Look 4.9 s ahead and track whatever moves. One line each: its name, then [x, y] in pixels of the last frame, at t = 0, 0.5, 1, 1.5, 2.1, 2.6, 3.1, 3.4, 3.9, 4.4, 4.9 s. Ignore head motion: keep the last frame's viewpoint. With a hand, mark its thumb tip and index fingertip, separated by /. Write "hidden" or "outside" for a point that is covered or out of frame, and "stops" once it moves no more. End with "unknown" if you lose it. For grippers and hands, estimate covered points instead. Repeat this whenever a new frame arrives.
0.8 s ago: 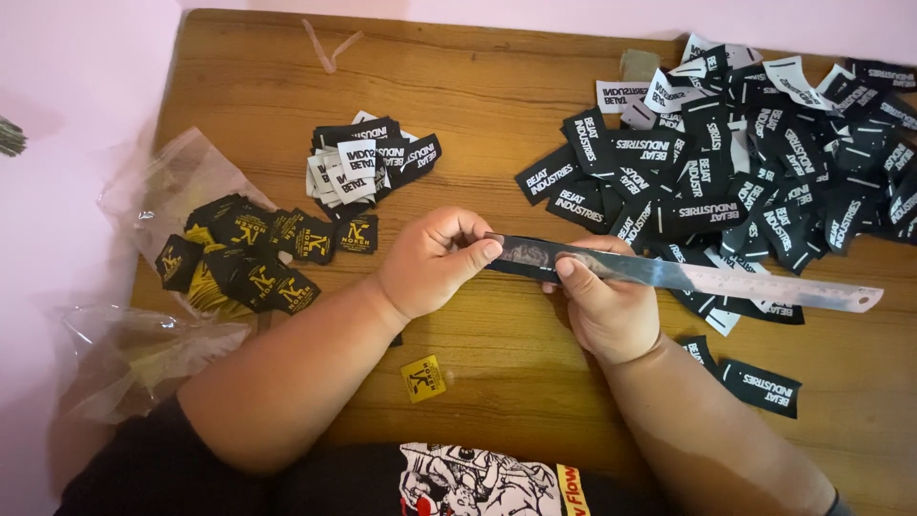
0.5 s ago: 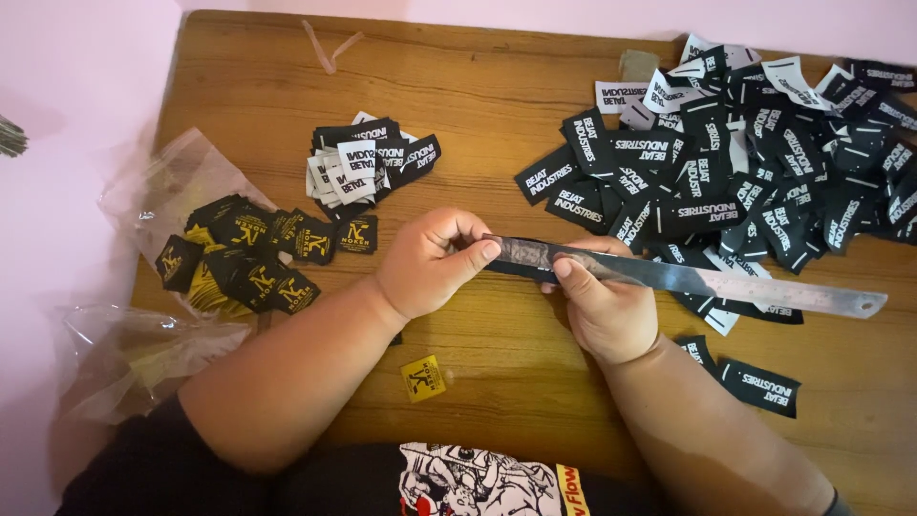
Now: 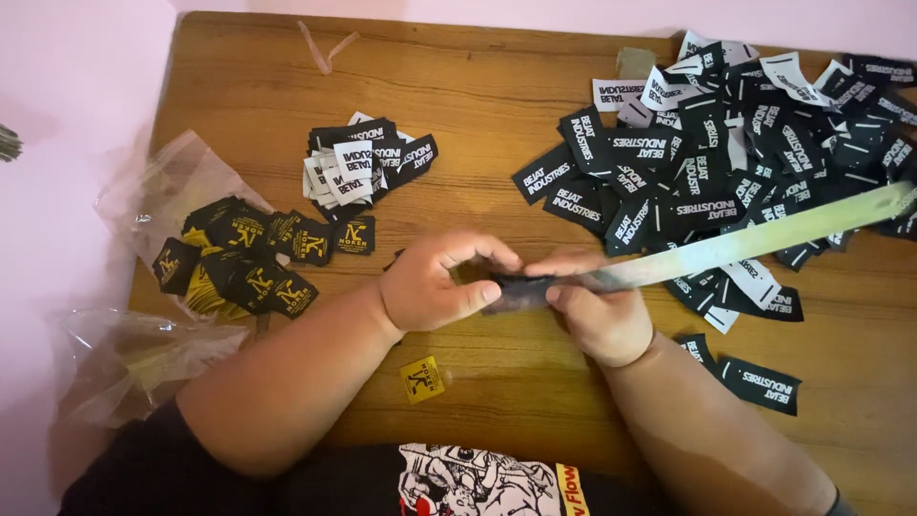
metal ruler: [702, 255] [698, 291] [685, 292] [699, 303] [662, 284] [638, 280] [664, 403] stops
black Bejat Industries fabric label: [524, 287] [506, 269] [507, 286] [510, 293] [503, 281] [517, 273] [529, 264] [585, 234] [607, 284] [624, 290] [720, 197]
left hand: [505, 282]/[514, 257] [489, 249]/[505, 245] [503, 285]/[494, 272] [505, 291]/[489, 275] [502, 281]/[496, 259] [497, 254]/[497, 236] [480, 249]/[478, 275] [477, 225]/[512, 233] [483, 277]/[455, 329] [503, 275]/[458, 340] [614, 347]/[602, 190]
right hand: [540, 295]/[532, 276] [552, 273]/[546, 244] [553, 277]/[532, 250] [545, 276]/[536, 273] [623, 251]/[564, 256] [539, 280]/[538, 279] [574, 245]/[570, 252] [721, 229]/[703, 219] [750, 311]/[753, 260] [785, 308]/[775, 271] [728, 201]/[754, 238]

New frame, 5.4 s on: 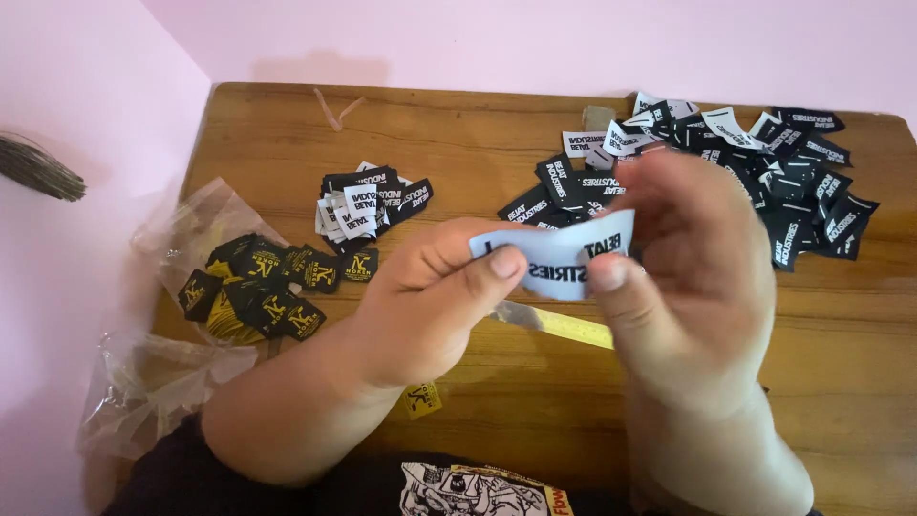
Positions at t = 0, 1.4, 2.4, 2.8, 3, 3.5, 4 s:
black Bejat Industries fabric label: [556, 258] [566, 290] [558, 295] [572, 281] [596, 241] [626, 212] [626, 212]
left hand: [512, 257]/[560, 247] [503, 269]/[483, 320] [506, 274]/[568, 254] [506, 264]/[457, 311] [507, 253]/[487, 305] [410, 202]/[399, 183] [412, 203]/[410, 188]
right hand: [607, 260]/[639, 171] [659, 287]/[651, 255] [622, 275]/[601, 240] [652, 266]/[662, 241] [671, 216]/[676, 218] [527, 294]/[531, 271] [526, 312]/[526, 308]

